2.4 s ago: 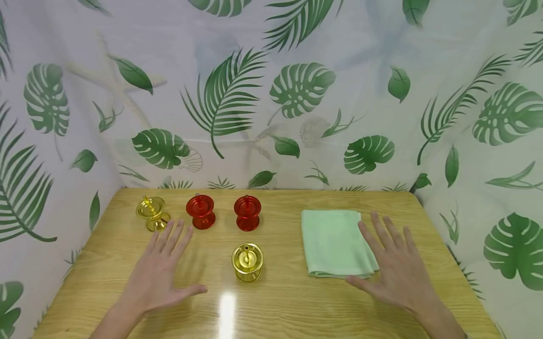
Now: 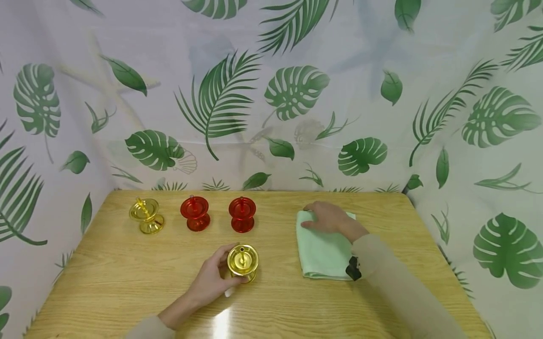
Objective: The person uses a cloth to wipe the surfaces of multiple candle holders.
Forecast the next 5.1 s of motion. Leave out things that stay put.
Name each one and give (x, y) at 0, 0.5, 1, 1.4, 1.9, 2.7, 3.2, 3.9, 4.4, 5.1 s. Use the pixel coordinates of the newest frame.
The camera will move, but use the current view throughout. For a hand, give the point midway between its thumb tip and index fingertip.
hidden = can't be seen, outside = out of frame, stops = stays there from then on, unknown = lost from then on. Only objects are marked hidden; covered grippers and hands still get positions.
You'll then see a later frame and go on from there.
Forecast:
gold candle holder: (243, 263) (244, 263) (244, 262) (242, 259) (249, 250) (269, 256) (271, 258) (268, 260) stops
light green cloth: (330, 245) (334, 248) (339, 253) (331, 248) (324, 250) (309, 263) (308, 276) (305, 285) (301, 279) (295, 271)
left hand: (256, 254) (254, 253) (255, 251) (252, 249) (260, 240) (278, 243) (282, 245) stops
right hand: (308, 214) (317, 214) (331, 220) (337, 217) (330, 216) (306, 231) (288, 245) (287, 257) (295, 258) (285, 255)

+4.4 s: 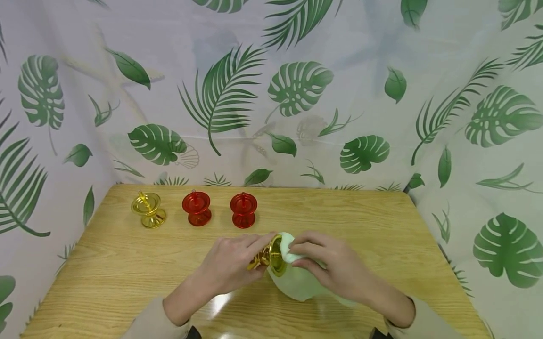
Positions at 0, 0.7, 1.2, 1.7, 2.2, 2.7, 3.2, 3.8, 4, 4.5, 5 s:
light green cloth: (303, 274) (297, 267) (303, 287) (293, 242) (299, 266) (301, 272) (307, 276) (294, 267) (299, 272) (294, 298) (297, 287)
right hand: (297, 253) (287, 251) (290, 237) (287, 253) (302, 257) (290, 254) (306, 233) (296, 245) (291, 251) (286, 251) (292, 252)

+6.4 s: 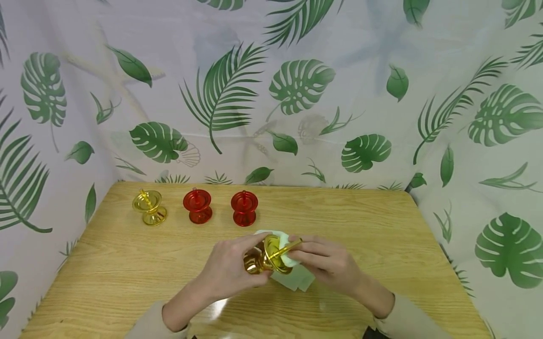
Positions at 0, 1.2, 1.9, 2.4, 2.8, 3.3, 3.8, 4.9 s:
light green cloth: (294, 266) (304, 283) (297, 287) (292, 267) (300, 295) (298, 302) (306, 285) (304, 283)
right hand: (298, 251) (314, 241) (293, 255) (301, 257) (293, 258) (297, 255) (313, 246) (311, 246)

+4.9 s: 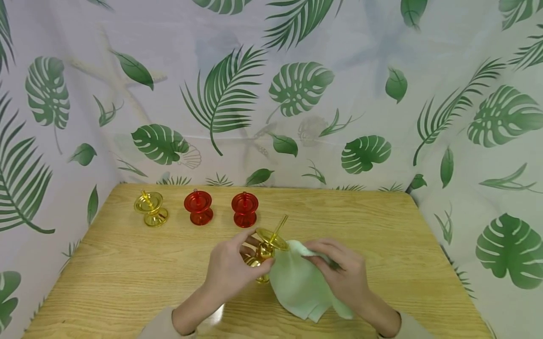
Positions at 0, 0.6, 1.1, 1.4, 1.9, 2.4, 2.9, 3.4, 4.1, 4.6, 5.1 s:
gold candle holder: (265, 251) (270, 253) (270, 252) (270, 252) (270, 253) (268, 248) (269, 249) (267, 251) (267, 241) (262, 238) (275, 258)
light green cloth: (304, 283) (302, 286) (299, 286) (300, 287) (296, 287) (295, 284) (297, 284) (291, 288) (293, 283) (302, 275) (320, 262)
left hand: (276, 238) (280, 238) (280, 239) (280, 238) (280, 239) (279, 235) (279, 236) (276, 238) (277, 237) (271, 233) (282, 252)
right hand: (311, 247) (303, 247) (301, 247) (297, 245) (288, 240) (298, 244) (300, 245) (287, 243) (297, 247) (316, 238) (320, 220)

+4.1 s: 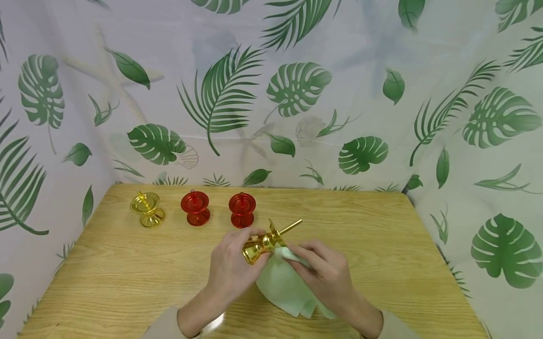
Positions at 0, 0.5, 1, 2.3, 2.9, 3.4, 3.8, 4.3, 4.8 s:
gold candle holder: (265, 242) (259, 238) (273, 259) (277, 259) (272, 255) (273, 255) (273, 258) (275, 260) (271, 252)
light green cloth: (291, 283) (300, 276) (318, 262) (307, 259) (284, 236) (286, 235) (296, 260) (305, 270) (283, 231)
left hand: (275, 237) (269, 234) (280, 253) (285, 252) (281, 248) (283, 249) (285, 251) (285, 252) (282, 247)
right hand: (295, 247) (314, 239) (318, 220) (294, 237) (293, 255) (294, 261) (290, 249) (287, 240) (288, 256)

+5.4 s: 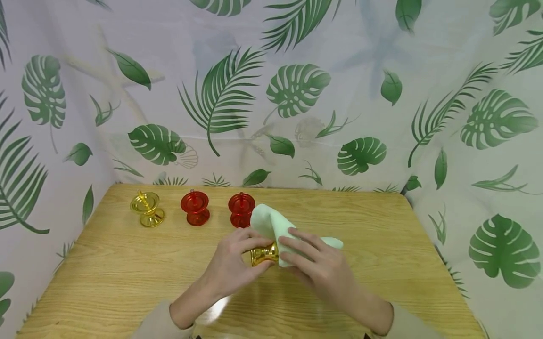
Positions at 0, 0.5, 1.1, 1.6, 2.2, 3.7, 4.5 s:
gold candle holder: (271, 251) (272, 257) (258, 243) (261, 231) (273, 238) (274, 241) (276, 246)
light green cloth: (283, 234) (295, 253) (305, 257) (299, 260) (297, 265) (305, 270) (300, 281)
left hand: (281, 247) (280, 249) (271, 237) (274, 226) (283, 232) stops
right hand: (288, 252) (298, 235) (313, 220) (313, 223) (311, 226) (314, 237) (305, 234)

